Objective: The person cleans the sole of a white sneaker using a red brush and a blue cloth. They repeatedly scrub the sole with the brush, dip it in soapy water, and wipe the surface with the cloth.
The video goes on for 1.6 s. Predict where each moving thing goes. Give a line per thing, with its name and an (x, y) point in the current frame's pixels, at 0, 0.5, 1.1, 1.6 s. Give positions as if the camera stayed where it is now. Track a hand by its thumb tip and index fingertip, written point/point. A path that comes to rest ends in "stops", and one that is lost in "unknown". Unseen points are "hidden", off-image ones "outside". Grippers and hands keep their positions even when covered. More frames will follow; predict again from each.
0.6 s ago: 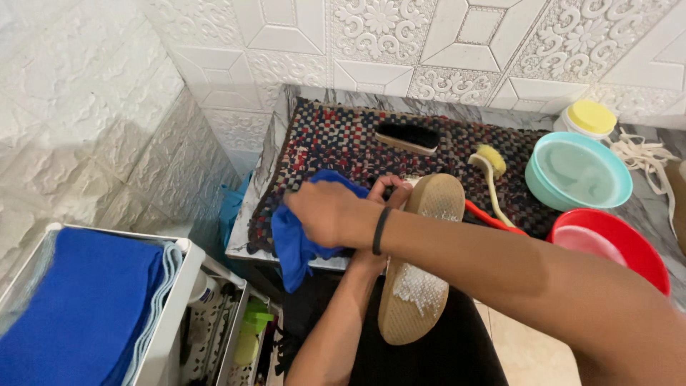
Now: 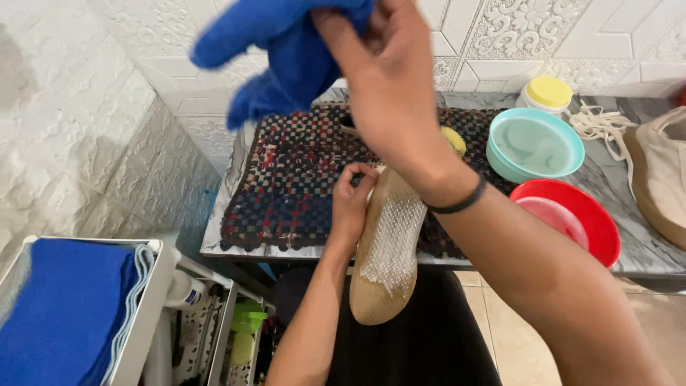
blue cloth: (287, 51) (432, 228) (368, 293) (373, 243)
right hand: (329, 24)/(339, 11) (430, 237)/(462, 209) (382, 323)/(373, 308) (381, 282)/(369, 262)

